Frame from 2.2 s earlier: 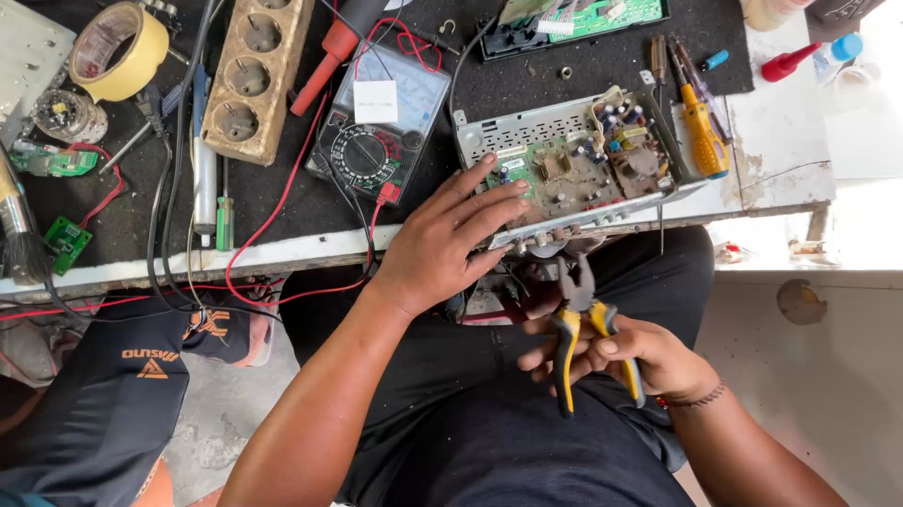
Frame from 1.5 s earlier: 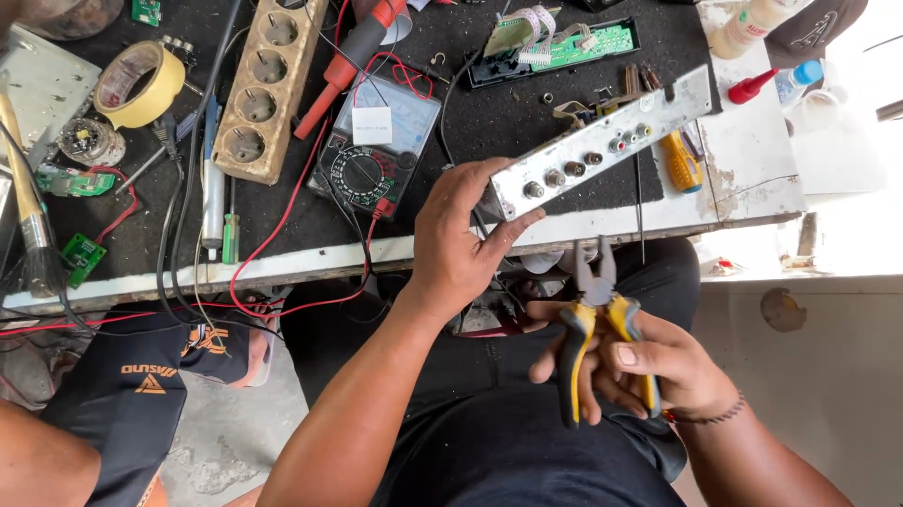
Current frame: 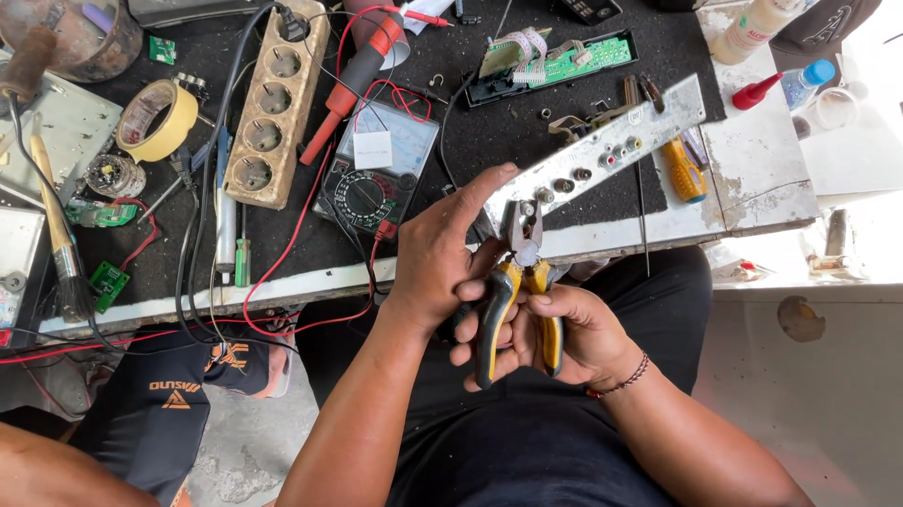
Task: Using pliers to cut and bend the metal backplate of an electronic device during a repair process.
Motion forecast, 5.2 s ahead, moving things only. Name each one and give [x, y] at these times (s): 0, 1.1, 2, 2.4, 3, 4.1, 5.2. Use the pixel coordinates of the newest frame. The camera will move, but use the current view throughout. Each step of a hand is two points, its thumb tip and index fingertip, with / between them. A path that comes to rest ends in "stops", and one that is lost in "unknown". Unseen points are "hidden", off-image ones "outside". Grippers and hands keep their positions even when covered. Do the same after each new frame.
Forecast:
yellow and black pliers: [522, 284] [532, 286] [539, 290] [543, 292] [551, 292] [559, 290] [567, 281]
open metal chassis with circuit boards: [593, 152] [596, 160] [597, 161] [597, 164] [595, 163] [592, 162] [591, 177]
left hand: [511, 233]/[511, 164] [509, 241]/[515, 181] [496, 247]/[542, 177] [498, 258]/[561, 182] [506, 259]/[562, 184] [521, 261]/[560, 183] [524, 258]/[565, 180]
right hand: [539, 303]/[457, 293] [554, 316]/[473, 309] [548, 315]/[504, 341] [540, 320]/[513, 345] [552, 317]/[530, 348] [561, 312]/[543, 343] [571, 305]/[569, 329]

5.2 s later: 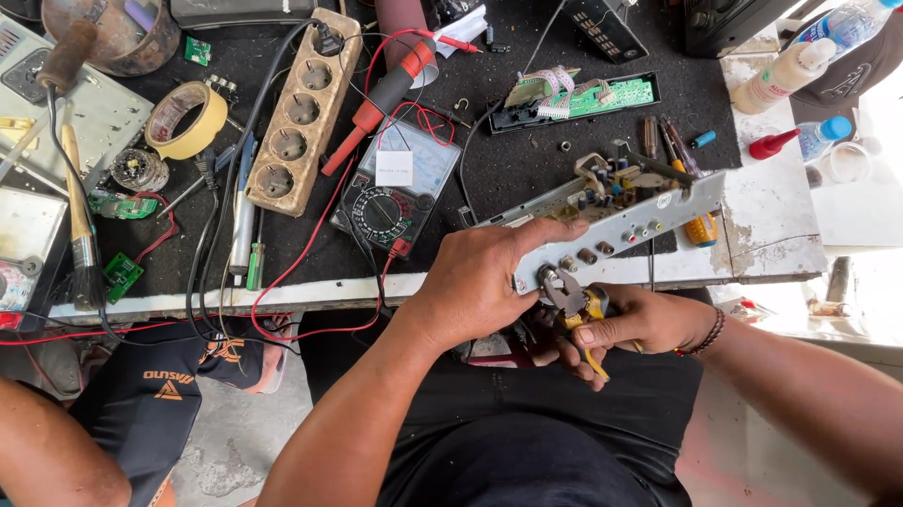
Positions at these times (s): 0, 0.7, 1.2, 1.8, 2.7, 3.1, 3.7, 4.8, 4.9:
yellow and black pliers: [576, 314] [554, 346] [529, 328] [515, 323] [511, 318] [508, 311] [517, 308] [524, 317] [527, 318]
open metal chassis with circuit boards: [610, 217] [611, 213] [610, 208] [612, 204] [611, 206] [608, 196] [607, 189] [608, 195] [609, 196]
left hand: [536, 288]/[583, 218] [537, 287]/[571, 216] [506, 279]/[570, 215] [515, 271]/[568, 219] [509, 268]/[562, 219] [525, 263]/[562, 215] [537, 262]/[563, 206] [574, 269]/[578, 208] [575, 270]/[579, 212]
right hand: [578, 339]/[573, 361] [551, 377]/[491, 356] [530, 356]/[471, 354] [522, 342]/[439, 354] [506, 331]/[433, 352] [511, 334]/[454, 351] [504, 328]/[466, 355] [514, 331]/[474, 364] [518, 335]/[478, 367]

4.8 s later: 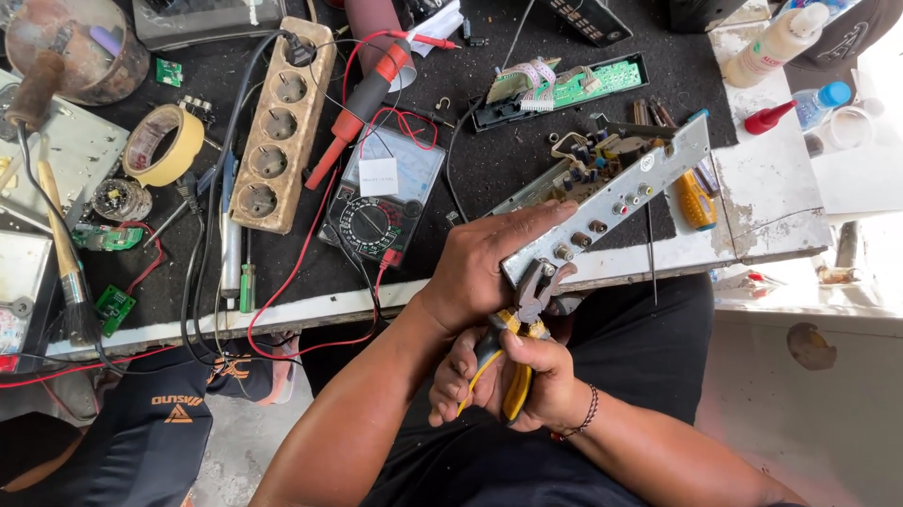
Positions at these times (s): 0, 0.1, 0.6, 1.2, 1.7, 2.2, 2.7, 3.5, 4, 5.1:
yellow and black pliers: [518, 325] [521, 326] [529, 357] [727, 296] [697, 282] [735, 292] [650, 339] [626, 313] [625, 308] [619, 302]
open metal chassis with circuit boards: [597, 190] [598, 192] [599, 213] [558, 231] [548, 232] stops
left hand: [567, 271]/[565, 208] [567, 271]/[566, 213] [557, 297]/[572, 232] [519, 296]/[526, 265] [511, 317]/[491, 293] [515, 317]/[499, 298] [532, 317]/[508, 291] [526, 304]/[529, 311] [522, 302]/[525, 309] [520, 301]/[525, 305]
right hand: [508, 341]/[470, 377] [513, 344]/[475, 380] [508, 399]/[445, 360] [678, 288]/[679, 286] [654, 279]/[656, 239] [678, 279]/[687, 241] [594, 343]/[588, 313] [587, 296]/[590, 266] stops

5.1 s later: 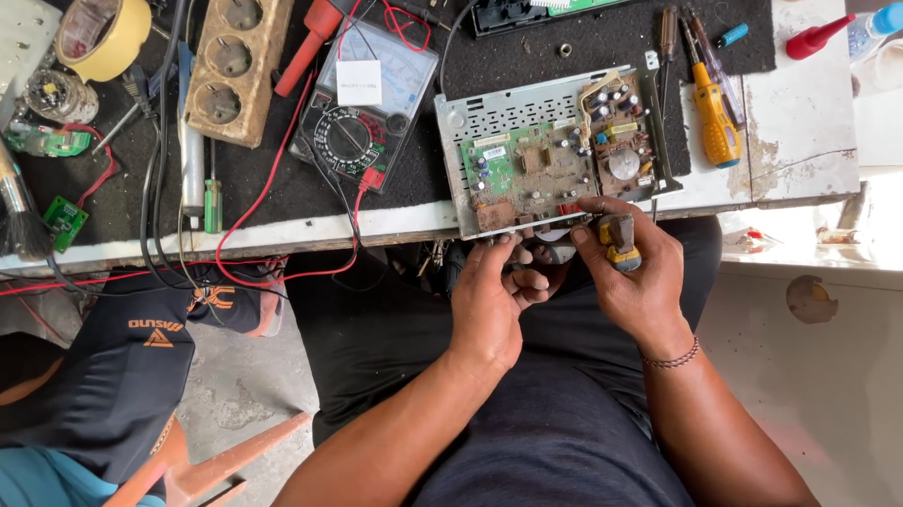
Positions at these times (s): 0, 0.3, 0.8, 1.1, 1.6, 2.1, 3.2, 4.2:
yellow and black pliers: [618, 241] [617, 242] [656, 244] [803, 118] [691, 233] [533, 311] [527, 300] [534, 297]
left hand: [511, 238]/[515, 243] [509, 241]/[508, 247] [518, 261]/[504, 273] [505, 263]/[486, 223] [499, 256]/[517, 204] [493, 247]/[518, 208] stops
right hand: [580, 230]/[587, 203] [580, 230]/[586, 204] [598, 240]/[615, 196] [766, 140]/[808, 107] [681, 263]/[640, 278] [536, 324]/[512, 322] [530, 304]/[507, 307] [558, 294]/[503, 296]

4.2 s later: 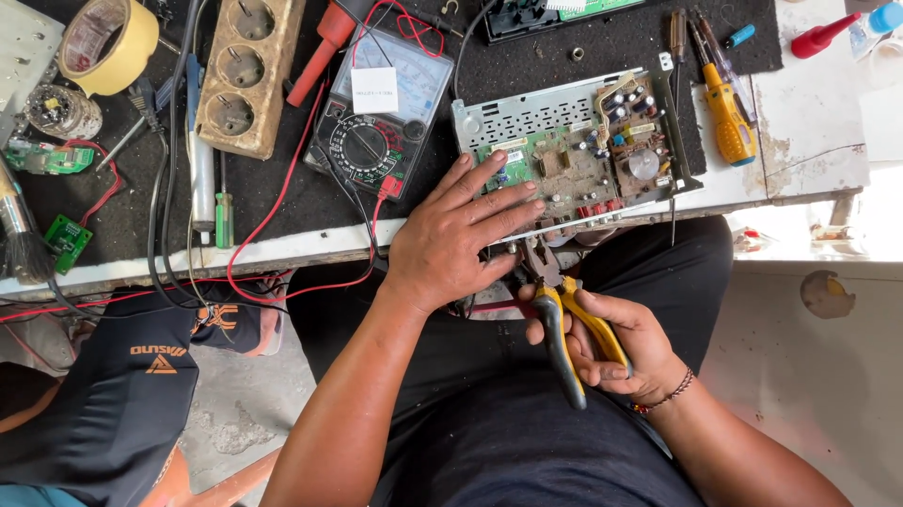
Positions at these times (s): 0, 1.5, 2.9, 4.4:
right hand: [582, 294]/[524, 298] [547, 309]/[533, 312] [561, 305]/[516, 311] [570, 291]/[517, 304]

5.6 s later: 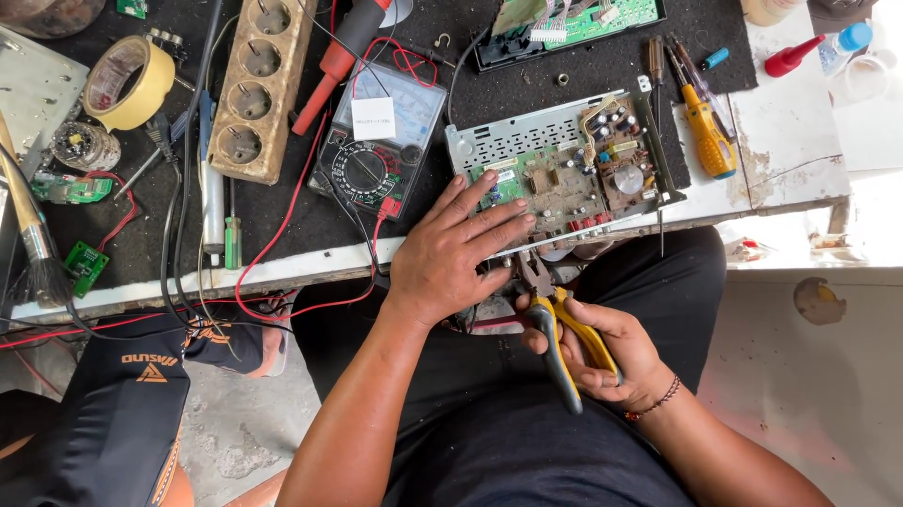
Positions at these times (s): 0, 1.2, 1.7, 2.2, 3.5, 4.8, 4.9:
yellow and black pliers: [550, 307] [707, 270] [679, 291] [682, 284] [676, 287] [669, 288] [668, 288]
left hand: [511, 263]/[536, 217] [525, 288]/[528, 282] [531, 254]/[529, 266] [526, 250]/[534, 261] [524, 251]/[528, 268] [524, 247]/[529, 270] [531, 251]/[524, 267]
right hand: [568, 304]/[523, 325] [669, 278]/[680, 255] [652, 296]/[654, 269] [655, 291]/[656, 264] [650, 294]/[650, 267] [644, 296]/[642, 268] [642, 296]/[641, 268]

